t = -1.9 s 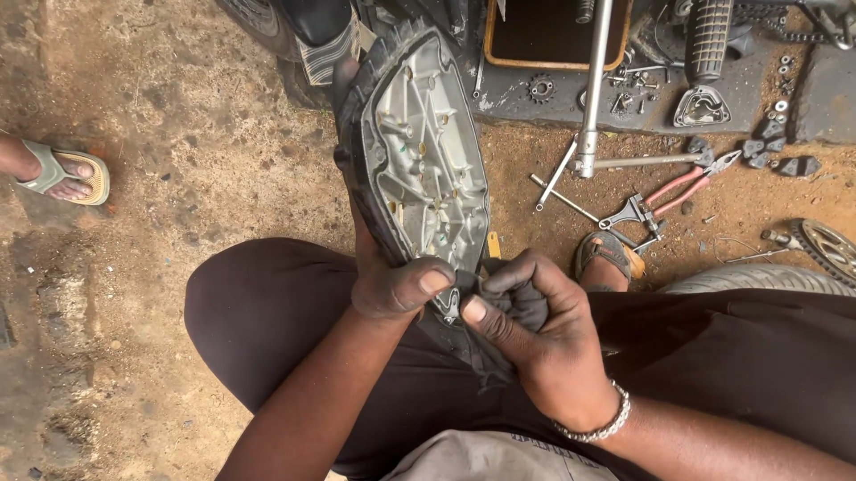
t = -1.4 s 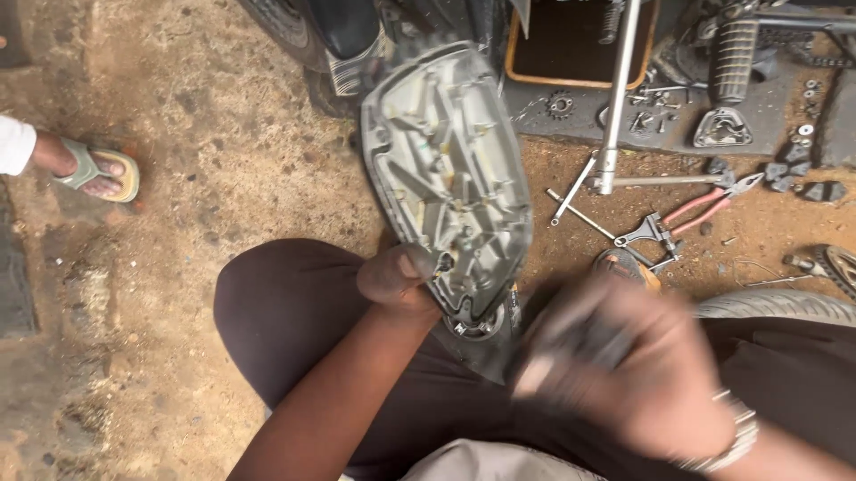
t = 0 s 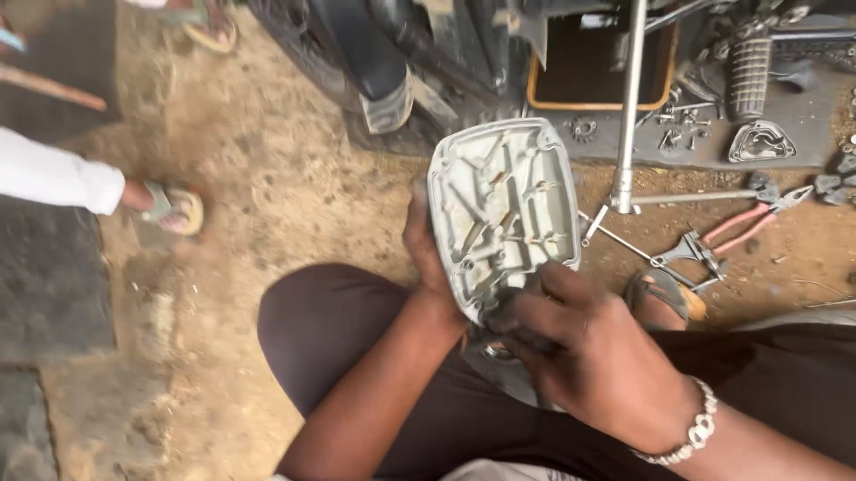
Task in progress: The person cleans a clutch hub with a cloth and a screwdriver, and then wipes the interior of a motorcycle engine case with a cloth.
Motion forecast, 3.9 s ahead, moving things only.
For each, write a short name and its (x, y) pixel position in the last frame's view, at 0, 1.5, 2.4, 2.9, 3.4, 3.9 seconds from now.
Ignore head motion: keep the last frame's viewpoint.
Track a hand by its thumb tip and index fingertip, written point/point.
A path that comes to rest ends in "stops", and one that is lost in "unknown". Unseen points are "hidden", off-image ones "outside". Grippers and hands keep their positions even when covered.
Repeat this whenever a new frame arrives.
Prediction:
ribbed metal engine cover: (504, 216) (452, 230) (453, 237) (450, 240) (453, 239) (487, 246)
dark cleaning cloth: (519, 318) (732, 172) (705, 195) (721, 187) (760, 220) (735, 226)
left hand: (411, 183)/(492, 162) (335, 198)/(448, 124) (335, 203)/(443, 125) (337, 205)/(451, 133) (324, 192)/(456, 143) (375, 202)/(491, 170)
right hand: (518, 350)/(503, 320) (738, 177)/(756, 115) (775, 215)/(756, 159) (845, 174)/(791, 82) (775, 242)/(791, 124) (697, 290)/(668, 188)

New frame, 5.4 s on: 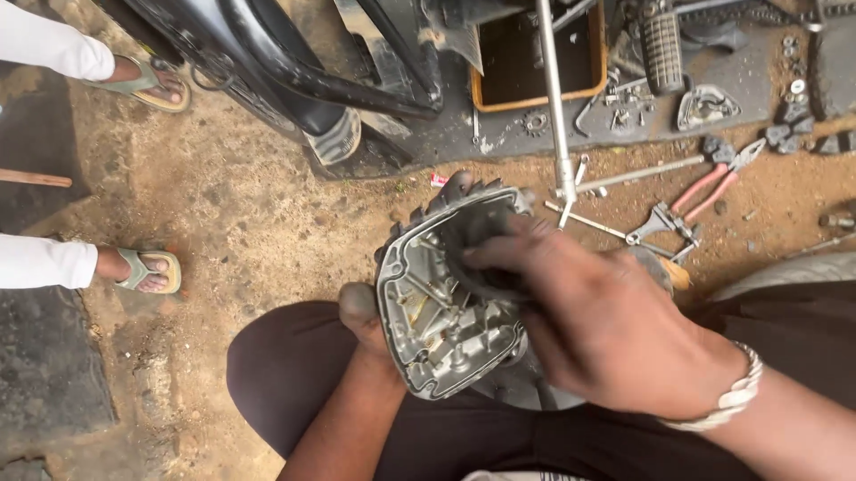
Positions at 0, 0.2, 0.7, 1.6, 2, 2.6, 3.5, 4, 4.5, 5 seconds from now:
ribbed metal engine cover: (448, 291) (448, 286) (449, 294) (390, 305) (419, 292) (410, 296) (432, 284) (446, 267) (400, 275) (411, 257)
dark cleaning cloth: (492, 247) (471, 246) (527, 301) (526, 270) (469, 261) (509, 291) (475, 309) (431, 302) (471, 321) (422, 357)
left hand: (352, 288)/(462, 203) (405, 302)/(463, 201) (386, 293)/(459, 222) (262, 301)/(401, 190) (339, 301)/(415, 238) (318, 292)/(427, 185) (354, 279)/(438, 205) (382, 237)/(423, 238) (300, 250)/(402, 161) (338, 240)/(376, 230)
right hand: (545, 320)/(495, 248) (512, 342)/(462, 265) (553, 279)/(500, 229) (576, 303)/(515, 269) (501, 336)/(457, 279) (554, 300)/(507, 298) (524, 334)/(474, 302) (477, 339)/(438, 303) (531, 340)/(478, 322) (472, 394)/(417, 345)

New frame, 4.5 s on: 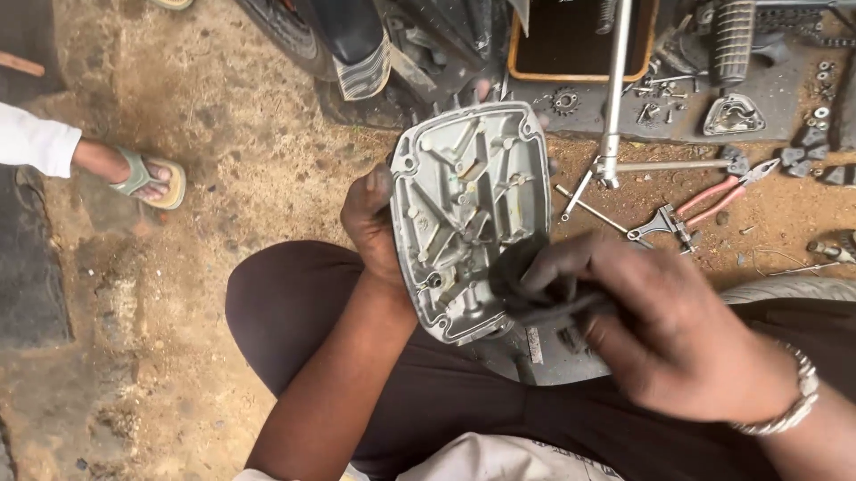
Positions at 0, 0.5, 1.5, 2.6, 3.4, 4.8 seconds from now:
ribbed metal engine cover: (471, 220) (459, 211) (447, 205) (417, 197) (435, 124) (445, 194)
dark cleaning cloth: (532, 283) (471, 314) (495, 317) (541, 307) (504, 226) (604, 281)
left hand: (376, 169)/(489, 97) (389, 177)/(424, 177) (359, 195)/(414, 158) (325, 198)/(403, 147) (315, 119)/(388, 54) (346, 215)/(451, 158)
right hand: (593, 312)/(544, 284) (518, 359)/(470, 299) (545, 348)/(500, 311) (583, 317)/(545, 295) (570, 294)/(527, 254) (622, 297)/(590, 270)

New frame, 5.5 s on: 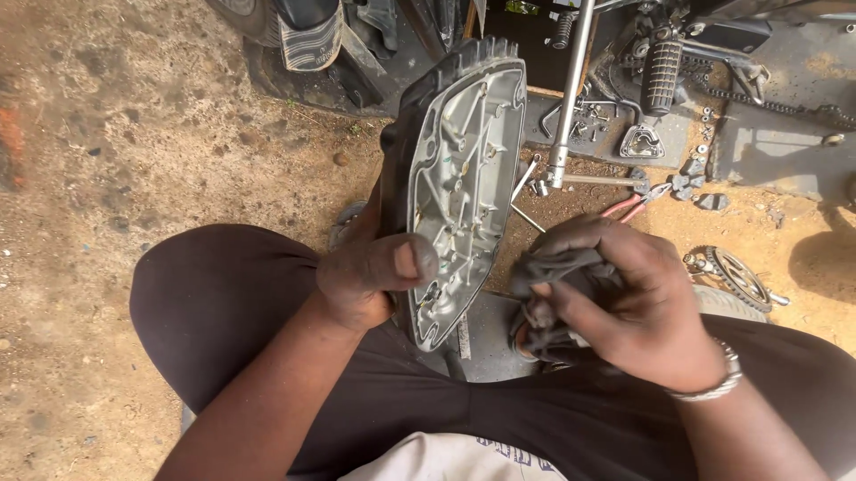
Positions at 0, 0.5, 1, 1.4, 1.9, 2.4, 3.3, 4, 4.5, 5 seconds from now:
ribbed metal engine cover: (455, 194) (460, 189) (486, 202) (543, 183) (446, 183) (392, 342) (423, 322) (508, 335) (414, 293) (374, 276)
dark cleaning cloth: (568, 283) (502, 265) (517, 240) (522, 221) (645, 201) (556, 271) (599, 290) (539, 268) (579, 255) (628, 267)
left hand: (411, 273)/(416, 167) (449, 218)/(472, 129) (493, 257)/(490, 132) (585, 264)/(512, 97) (457, 242)/(431, 148) (456, 221)/(481, 141) (445, 230)/(508, 204) (546, 266)/(559, 234) (382, 220)/(467, 177) (256, 234)/(287, 146)
right hand: (554, 289)/(546, 259) (504, 311)/(486, 260) (494, 263)/(514, 235) (500, 242)/(516, 230) (602, 215)/(636, 216) (534, 280)/(560, 263) (578, 275)/(593, 263) (522, 295)/(547, 289) (563, 267)/(573, 259) (645, 222)/(622, 207)

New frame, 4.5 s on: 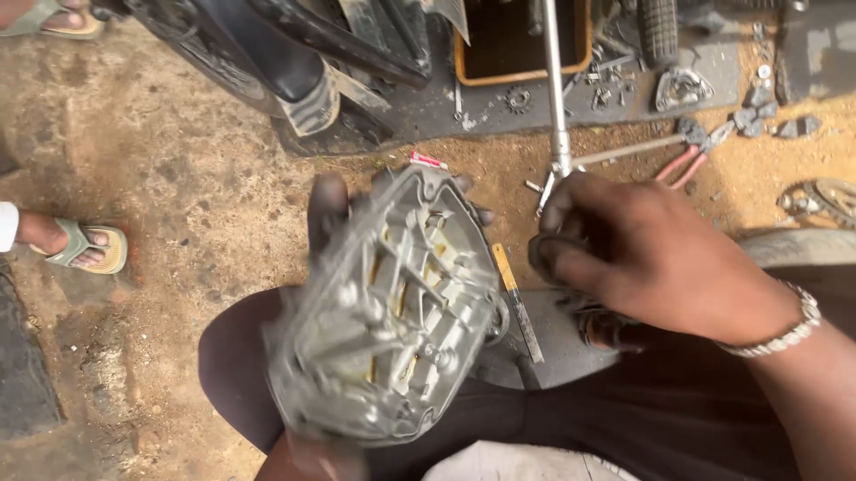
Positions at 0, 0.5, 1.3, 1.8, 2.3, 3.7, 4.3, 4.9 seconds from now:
ribbed metal engine cover: (388, 307) (378, 294) (408, 306) (413, 289) (421, 253) (494, 247) (426, 214) (406, 207)
dark cleaning cloth: (568, 240) (614, 244) (579, 212) (587, 240) (661, 172) (538, 192) (530, 300) (532, 285)
left hand: (340, 252)/(427, 193) (257, 280)/(292, 197) (355, 273)/(415, 161) (336, 286)/(426, 177) (323, 280)/(434, 157) (438, 196)/(513, 198) (335, 181)/(436, 148) (291, 171)/(414, 122)
right hand: (553, 256)/(564, 245) (620, 195)/(596, 185) (582, 231)/(583, 181) (572, 256)/(572, 206) (669, 129)/(661, 79) (513, 168)/(532, 143) (493, 311)/(487, 304) (505, 302)/(492, 293)

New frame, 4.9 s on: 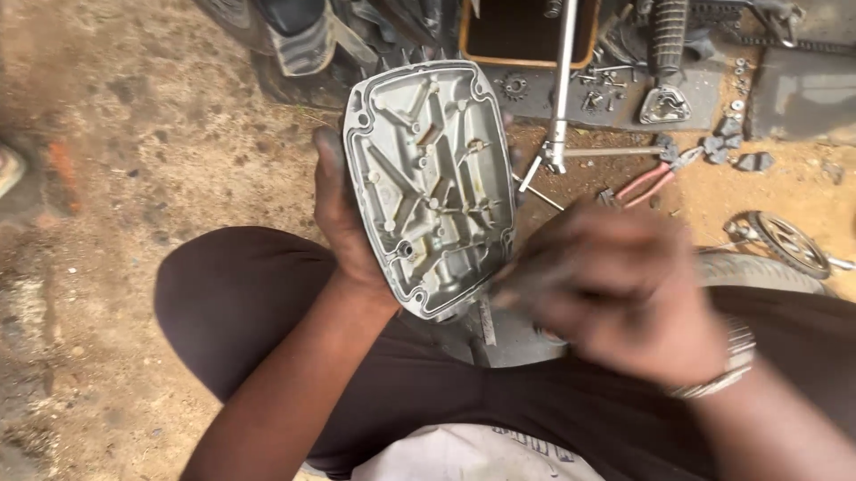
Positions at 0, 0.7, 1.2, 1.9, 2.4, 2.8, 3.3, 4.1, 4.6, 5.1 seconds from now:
ribbed metal engine cover: (431, 187) (495, 250) (474, 237) (497, 239) (505, 223) (446, 267) (473, 271) (465, 268) (490, 239) (501, 246)
dark cleaning cloth: (548, 283) (660, 185) (576, 231) (576, 188) (614, 229) (645, 264) (686, 309) hidden hidden (558, 435)
left hand: (313, 131)/(451, 97) (405, 171)/(514, 175) (389, 188)/(478, 174) (430, 192)/(509, 178) (417, 159)/(514, 147) (296, 214)/(479, 121) (326, 205)/(497, 114) (314, 311)/(494, 186) (384, 313)/(519, 157) (374, 286)/(514, 140)
right hand: (517, 298)/(507, 288) (608, 180)/(641, 160) (544, 214)/(579, 210) (555, 144)/(573, 135) (542, 435)/(537, 412) (545, 453)/(556, 420) (691, 294)/(657, 260) (494, 393)/(460, 293) (460, 409)/(442, 279) (525, 397)/(443, 256)

